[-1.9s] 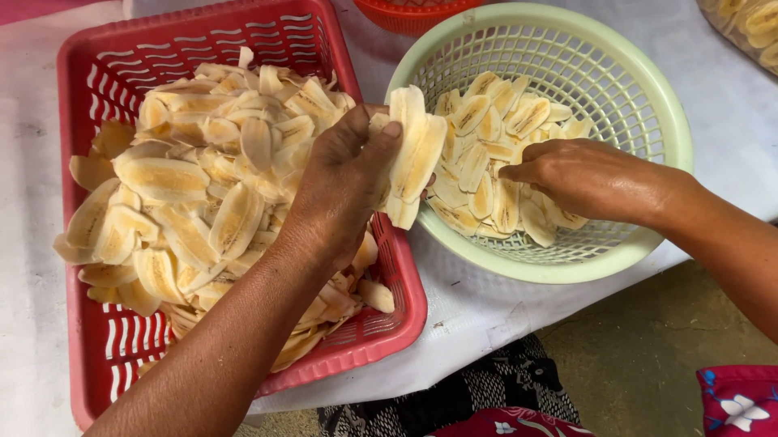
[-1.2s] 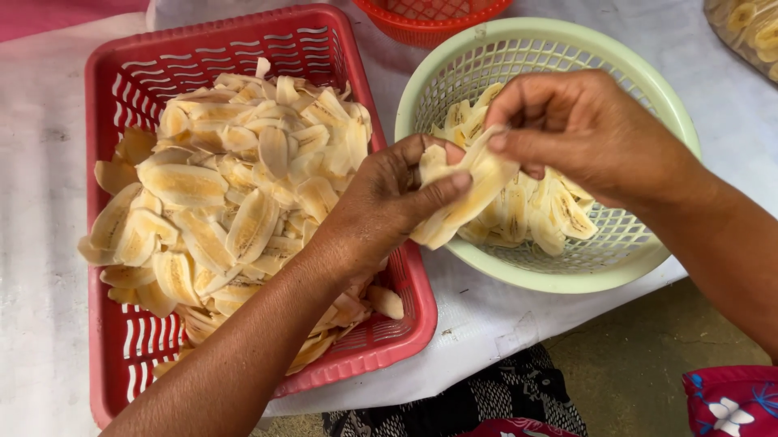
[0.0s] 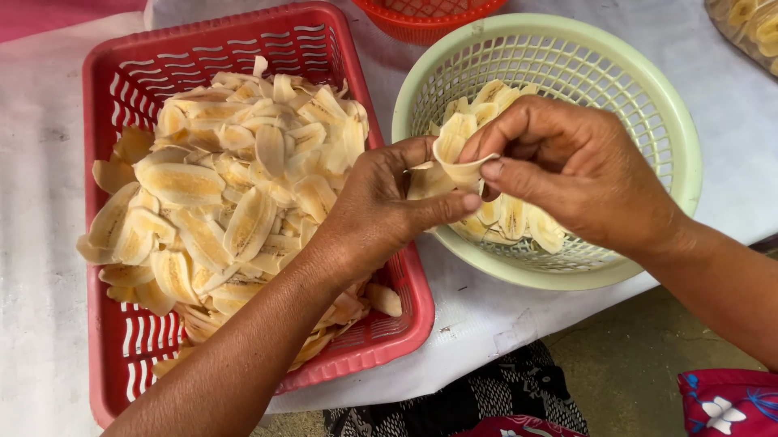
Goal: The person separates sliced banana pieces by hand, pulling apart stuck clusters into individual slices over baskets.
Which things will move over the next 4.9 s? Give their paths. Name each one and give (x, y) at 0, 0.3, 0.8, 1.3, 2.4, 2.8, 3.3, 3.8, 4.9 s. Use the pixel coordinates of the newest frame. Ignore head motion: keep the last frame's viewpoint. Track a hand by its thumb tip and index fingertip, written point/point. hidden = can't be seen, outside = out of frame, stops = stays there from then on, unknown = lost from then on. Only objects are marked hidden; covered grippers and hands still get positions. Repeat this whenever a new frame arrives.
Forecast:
small bunch of banana slices: (432, 182) (438, 192) (415, 183) (414, 187) (405, 181) (420, 187) (423, 174) (424, 172) (419, 179)
long banana slice: (459, 155) (470, 157) (464, 152) (476, 150) (579, 141) hidden hidden hidden hidden
oval banana slice: hidden hidden hidden hidden (448, 139) (477, 159) (587, 165) (578, 183) (582, 192)
left hand: (470, 194)/(467, 170) (482, 207)/(472, 168) (451, 168)/(450, 142) (446, 171)/(448, 156) (432, 155)/(431, 151) (458, 169)/(457, 154) (444, 163)/(444, 114) (450, 173)/(446, 112) (453, 169)/(449, 156)
right hand: (493, 171)/(485, 162) (504, 158)/(494, 149) (520, 147)/(513, 135) (528, 128)/(522, 120) (582, 198)/(555, 162) (521, 175)/(509, 157) (593, 162)/(586, 155) (584, 165)/(561, 155) (577, 140)/(574, 140)

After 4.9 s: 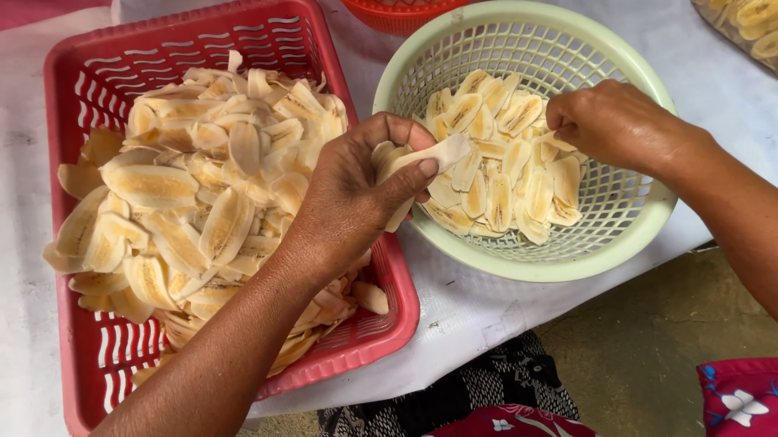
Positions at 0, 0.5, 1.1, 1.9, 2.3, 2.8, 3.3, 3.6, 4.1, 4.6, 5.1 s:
small bunch of banana slices: (401, 176) (397, 177) (398, 178) (380, 162) (383, 143) (436, 166) (423, 168) (438, 152) (462, 117) (425, 112) (384, 108)
pale banana slice: (440, 154) (437, 155) (432, 157) (484, 115) (461, 174) hidden hidden hidden hidden hidden hidden
left hand: (435, 165)/(431, 152) (435, 167)/(431, 154) (428, 165)/(429, 151) (416, 147)/(410, 139) (368, 162)/(348, 77) (423, 164)/(427, 137) (442, 178)/(440, 158) (429, 164)/(427, 143) (397, 135)/(405, 123) (390, 121)/(403, 112) (363, 110)/(376, 101)
right hand: (562, 133)/(560, 134) (560, 130)/(561, 132) (578, 125)/(562, 123) (519, 113)/(511, 104) (487, 159)/(471, 153) (472, 132)/(448, 111) (448, 170)/(441, 146) (482, 127)/(476, 121) (507, 105)/(497, 102) (483, 98)/(469, 90) (533, 119)/(528, 113)

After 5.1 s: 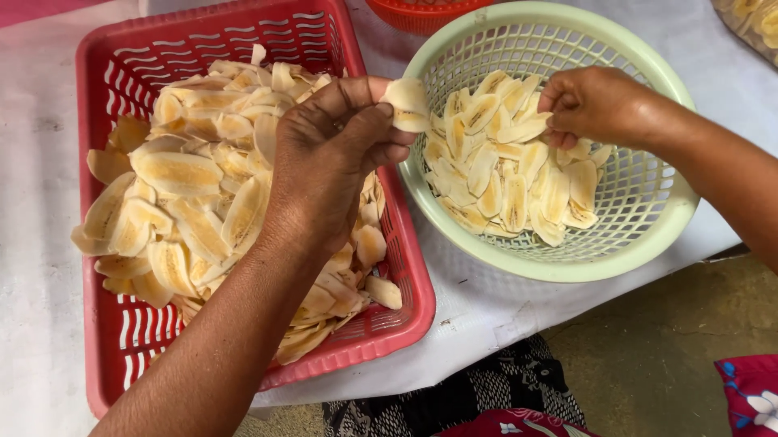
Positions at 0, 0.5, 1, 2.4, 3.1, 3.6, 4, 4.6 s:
small bunch of banana slices: (407, 104) (431, 125) (449, 138) (421, 134) (424, 134) (483, 109) (552, 117) hidden
left hand: (386, 106)/(400, 97) (414, 130)/(424, 119) (445, 156)/(448, 131) (389, 128)/(407, 113) (394, 130)/(414, 116) (434, 133)/(436, 124) (408, 125)/(414, 115) (413, 129)/(418, 122)
right hand: (548, 121)/(543, 115) (520, 130)/(514, 110) (451, 164)/(458, 122) (529, 100)/(515, 88) (555, 81)/(528, 47) (529, 101)/(516, 89) (586, 108)/(574, 101) (518, 149)/(504, 136)

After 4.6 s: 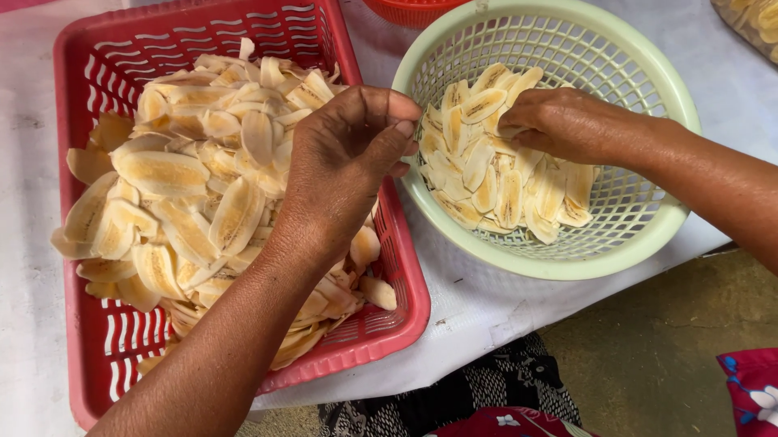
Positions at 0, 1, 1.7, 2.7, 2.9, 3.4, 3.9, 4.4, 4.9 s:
left hand: (407, 125)/(412, 118) (406, 124)/(409, 114) (532, 103)/(499, 98) (454, 142)/(467, 127) (453, 132)/(466, 121) (275, 145)/(318, 126) (314, 322)/(332, 288) (312, 197)/(316, 179) (318, 231)/(319, 184)
right hand: (515, 145)/(501, 132) (527, 95)/(523, 92) (533, 76)/(525, 79) (527, 149)/(502, 132) (523, 142)/(487, 122) (438, 245)/(427, 228) (391, 358)/(380, 335) (380, 387)/(373, 335) (339, 279)/(336, 256)

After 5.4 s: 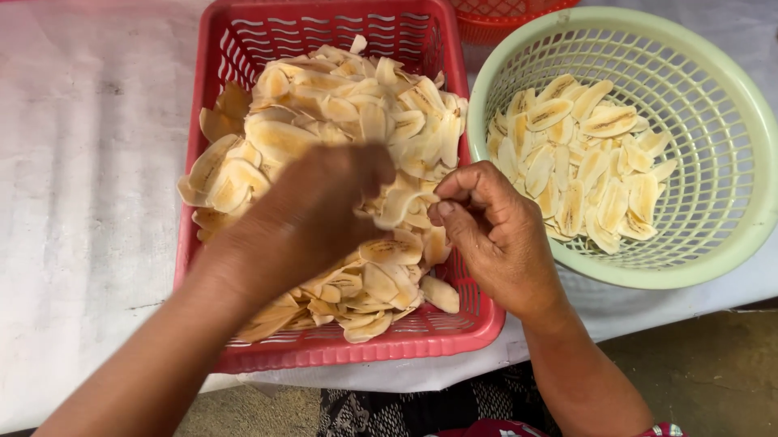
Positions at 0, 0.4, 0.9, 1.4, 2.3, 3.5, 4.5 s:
large bunch of banana slices: hidden hidden hidden (409, 155) (510, 65) (472, 59) (458, 54)
left hand: (386, 228)/(381, 200) (369, 231)/(391, 229) (379, 128)/(408, 107) (380, 144)/(418, 116) (508, 87)/(519, 39) (490, 82)/(480, 31) (478, 79)/(449, 8)
right hand: (439, 209)/(441, 196) (411, 252)/(404, 208) (410, 255)/(408, 234) (404, 263)/(403, 237) (549, 64)/(557, 30) (539, 86)/(540, 82) (528, 140)/(512, 121)

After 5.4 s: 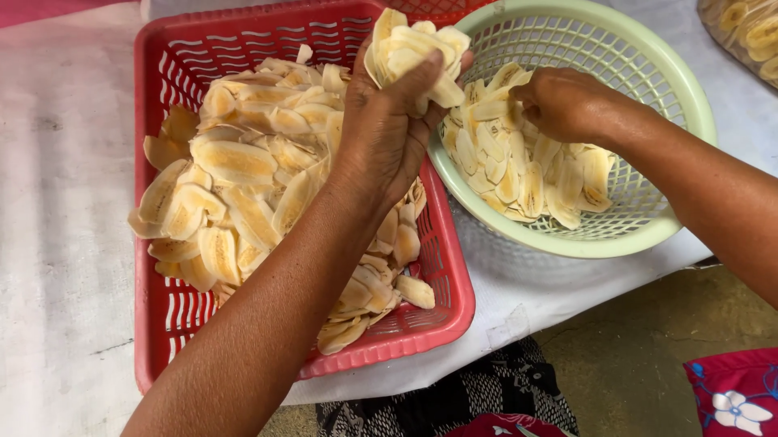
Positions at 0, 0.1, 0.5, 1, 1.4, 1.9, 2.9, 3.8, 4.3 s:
large bunch of banana slices: (416, 58) (423, 66) (435, 61) (448, 65) (449, 65) (431, 69) (449, 74) (446, 74) (467, 78)
left hand: (426, 63)/(420, 32) (414, 59)/(419, 34) (448, 94)/(410, 22) (459, 118)/(430, 20) (459, 121)/(432, 18) (427, 78)/(436, 43) (451, 83)/(442, 36) (436, 82)/(453, 58) (456, 79)/(463, 50)
right hand: (527, 112)/(511, 94) (516, 114)/(502, 89) (491, 109)/(494, 93) (500, 102)/(505, 85) (503, 95)/(508, 80) (540, 77)/(538, 68) (499, 83)/(514, 75) (571, 93)/(550, 75) (541, 64)/(537, 43)

